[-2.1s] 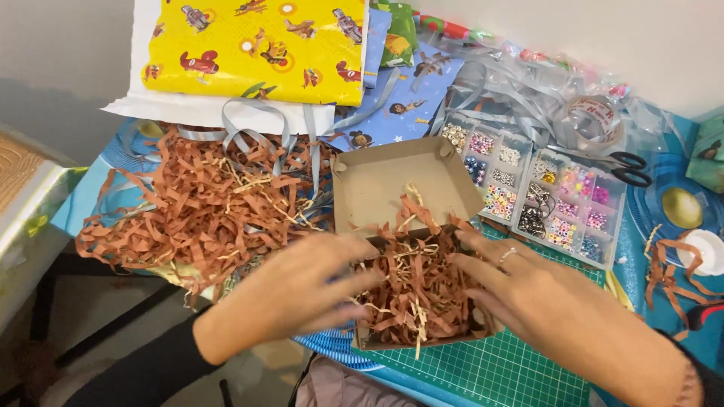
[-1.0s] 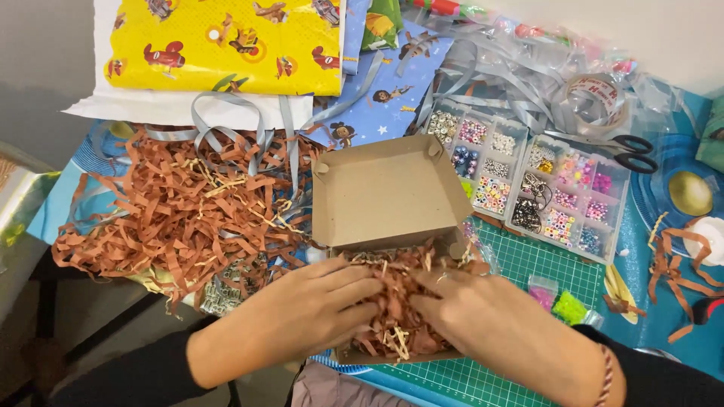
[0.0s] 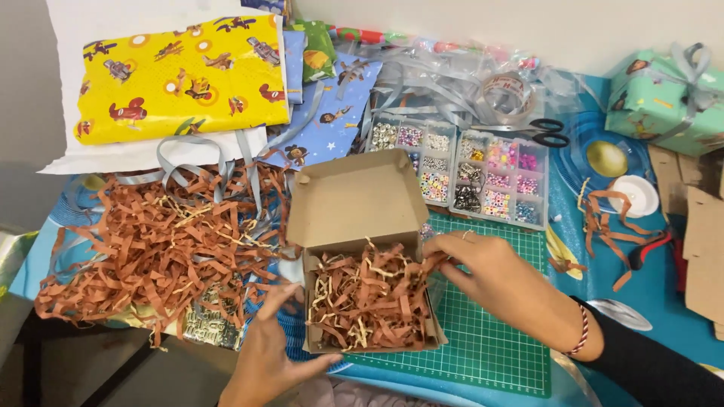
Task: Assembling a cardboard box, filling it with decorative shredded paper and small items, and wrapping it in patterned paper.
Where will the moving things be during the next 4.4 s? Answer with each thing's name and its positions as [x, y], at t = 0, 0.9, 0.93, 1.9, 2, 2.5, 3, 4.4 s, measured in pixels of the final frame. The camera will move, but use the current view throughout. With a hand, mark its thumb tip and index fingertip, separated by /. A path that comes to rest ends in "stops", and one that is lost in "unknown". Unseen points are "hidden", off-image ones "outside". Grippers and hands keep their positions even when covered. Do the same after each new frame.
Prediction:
brown cardboard box: [362, 251] [367, 257] [366, 256] [360, 257] [360, 257] [370, 266] [370, 260] [362, 247]
bag of bright pink beads: hidden [481, 290] [483, 283] [472, 294] [479, 321] [345, 324] [347, 315] [351, 314]
left hand: [335, 354]/[297, 284] [368, 356]/[384, 316] [379, 360]/[398, 313] [323, 370]/[267, 275] [347, 377]/[286, 279] [364, 371]/[316, 277] [367, 367]/[325, 278] [367, 361]/[324, 283]
right hand: [444, 273]/[424, 253] [481, 291]/[484, 276] [488, 290]/[495, 276] [495, 306]/[477, 272] [467, 306]/[464, 282] [496, 301]/[490, 278] [395, 349]/[363, 323] [363, 292]/[362, 276]

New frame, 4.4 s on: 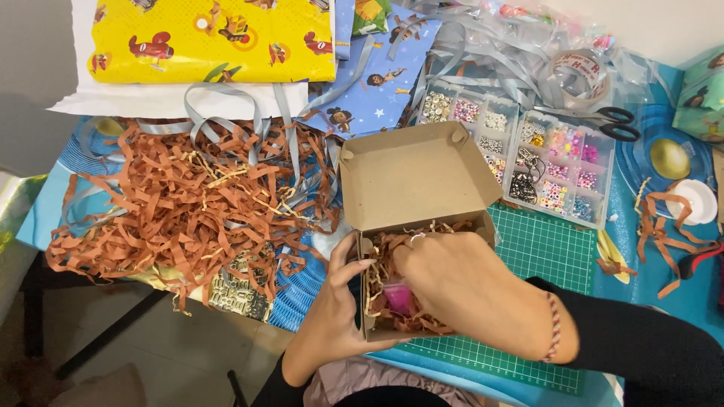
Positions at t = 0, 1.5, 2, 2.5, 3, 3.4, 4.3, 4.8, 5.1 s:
brown cardboard box: [419, 226] [418, 228] [415, 226] [382, 228] [399, 237] [407, 240] stops
bag of bright pink beads: [397, 297] [438, 282] [400, 265] [404, 285] stops
bag of white pearl beads: hidden hidden hidden [479, 245] [523, 248] [422, 270] [422, 301] stops
bag of purple and blue beads: hidden hidden hidden [484, 281] [484, 281] [485, 279] [487, 277] [457, 293] [447, 282]
left hand: [405, 344]/[367, 259] [402, 338]/[380, 277] [400, 339]/[358, 271] [380, 329]/[313, 284] [397, 327]/[333, 285] [404, 332]/[351, 284] [400, 326]/[347, 274] [400, 332]/[357, 274] [400, 331]/[356, 273]
right hand: [416, 277]/[417, 259] [450, 271]/[428, 251] [405, 249]/[408, 233] [519, 251]/[520, 232] [549, 259]/[538, 240] [466, 280]/[443, 256] [500, 301]/[510, 287] [492, 294]/[468, 271] [466, 278]/[451, 255]

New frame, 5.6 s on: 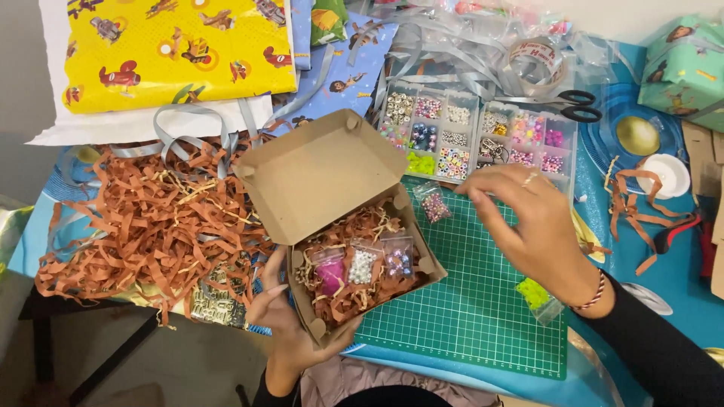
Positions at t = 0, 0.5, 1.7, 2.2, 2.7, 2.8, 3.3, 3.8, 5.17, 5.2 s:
brown cardboard box: [339, 228] [392, 257] [401, 241] [400, 247] [395, 254] [396, 250] [402, 269] [405, 307] [403, 300] [403, 300]
bag of small pink and lilac beads: [432, 203] [480, 186] [416, 249] [416, 249] [416, 249] [416, 249] [416, 249] hidden hidden hidden
bag of neon green beads: [536, 297] [536, 297] [526, 288] [396, 322] [389, 327] [389, 327] [389, 327] hidden hidden hidden
left hand: [357, 315]/[284, 288] [373, 350]/[316, 292] [381, 344]/[345, 274] [383, 360]/[350, 277] [328, 231]/[306, 201] [326, 236]/[306, 204] [322, 260]/[299, 233] [318, 286]/[343, 279] [358, 352]/[351, 327] [357, 352]/[351, 327]
right hand: [468, 201]/[461, 194] [501, 209]/[490, 192] [540, 289]/[536, 274] [406, 311]/[393, 299] [460, 210]/[475, 174] [463, 221]/[477, 175] [478, 256]/[484, 229] [495, 285]/[464, 273] [451, 357]/[462, 326] [452, 354]/[463, 325]

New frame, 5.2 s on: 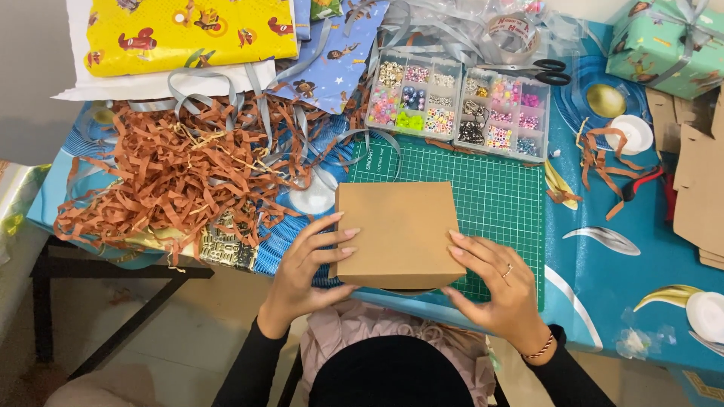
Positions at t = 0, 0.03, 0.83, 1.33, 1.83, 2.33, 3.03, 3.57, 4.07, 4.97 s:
brown cardboard box: [398, 234] [398, 234] [393, 234] [397, 231] [411, 241] [425, 238] [408, 235] [419, 238] outside [705, 271]
yellow patterned wrapping paper: [192, 32] [192, 32] [192, 32] [192, 32] [192, 32] [192, 32] [172, 5] outside [653, 43] [450, 207]
left hand: [358, 287]/[352, 253] [357, 287]/[352, 254] [353, 276]/[349, 257] [342, 253]/[328, 199] [366, 262]/[357, 214] [376, 225]/[367, 181] [271, 65]/outside outside [435, 63]/[395, 52] [406, 295]/[413, 284]
right hand: [443, 287]/[452, 250] [444, 285]/[452, 250] [448, 276]/[451, 257] [460, 246]/[461, 200] [472, 255]/[463, 222] [480, 256]/[488, 195] [422, 294]/[454, 207] [454, 288]/[463, 221] [680, 399]/outside [714, 344]/outside

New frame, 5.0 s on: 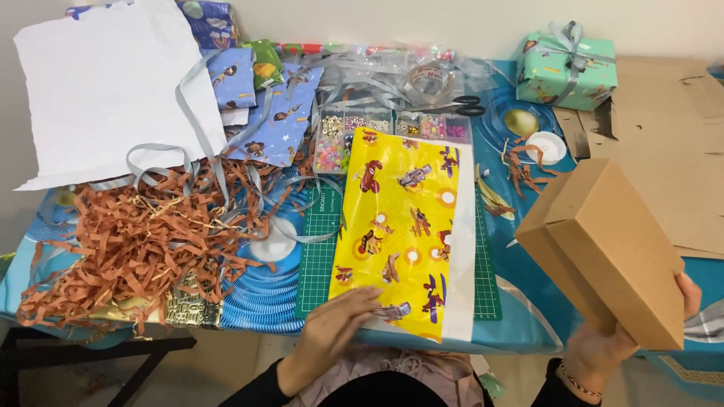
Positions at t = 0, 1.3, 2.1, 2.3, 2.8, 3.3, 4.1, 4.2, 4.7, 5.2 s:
brown cardboard box: [605, 251] [416, 284] hidden hidden hidden [413, 292] [422, 294] [410, 289] hidden hidden
yellow patterned wrapping paper: [398, 232] [370, 256] [386, 264] [387, 264] [382, 266] [388, 264] [393, 264] [387, 262] [392, 264] [390, 267]
left hand: [371, 317]/[376, 305] [301, 376]/[331, 326] [391, 307]/[408, 286] [399, 321]/[400, 293] [385, 319]/[409, 266] [334, 406]/[375, 326] [336, 353]/[377, 329] [343, 344]/[375, 308] [325, 359]/[376, 323] [346, 377]/[381, 343]
right hand: [626, 312]/[672, 285] [438, 263]/[430, 215] [425, 298]/[411, 288] [414, 295]/[406, 292] [419, 264]/[409, 220] [479, 315]/[484, 317] [432, 305]/[432, 304] [425, 302]/[445, 291] [422, 304]/[415, 286] [421, 307]/[414, 287]

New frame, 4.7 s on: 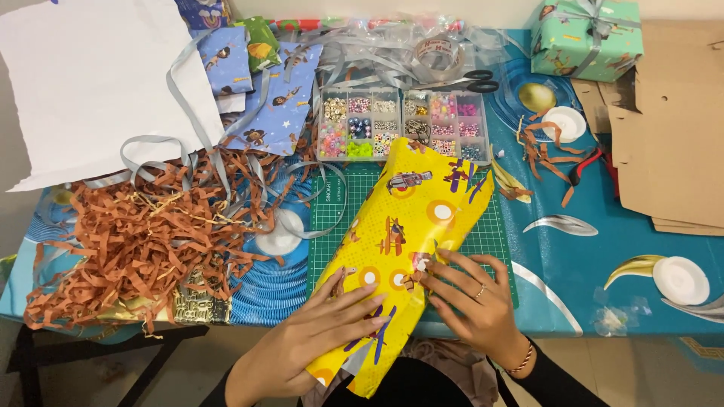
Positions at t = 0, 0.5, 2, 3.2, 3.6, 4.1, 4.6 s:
brown cardboard box: hidden hidden hidden hidden [425, 260] [381, 280] [377, 270]
yellow patterned wrapping paper: [398, 260] [396, 262] [383, 270] [394, 263] [388, 268] [354, 283] [326, 268]
left hand: [330, 362]/[383, 324] [353, 378]/[388, 342] [380, 308]/[399, 281] [404, 334]/[427, 297] [407, 338]/[402, 242] [253, 305]/[274, 209] [168, 354]/[173, 274]
right hand: [430, 297]/[421, 279] [428, 300]/[420, 279] [427, 293]/[421, 275] [491, 159]/[506, 166] [435, 294]/[434, 242] [442, 292]/[419, 265] [395, 339]/[374, 302]

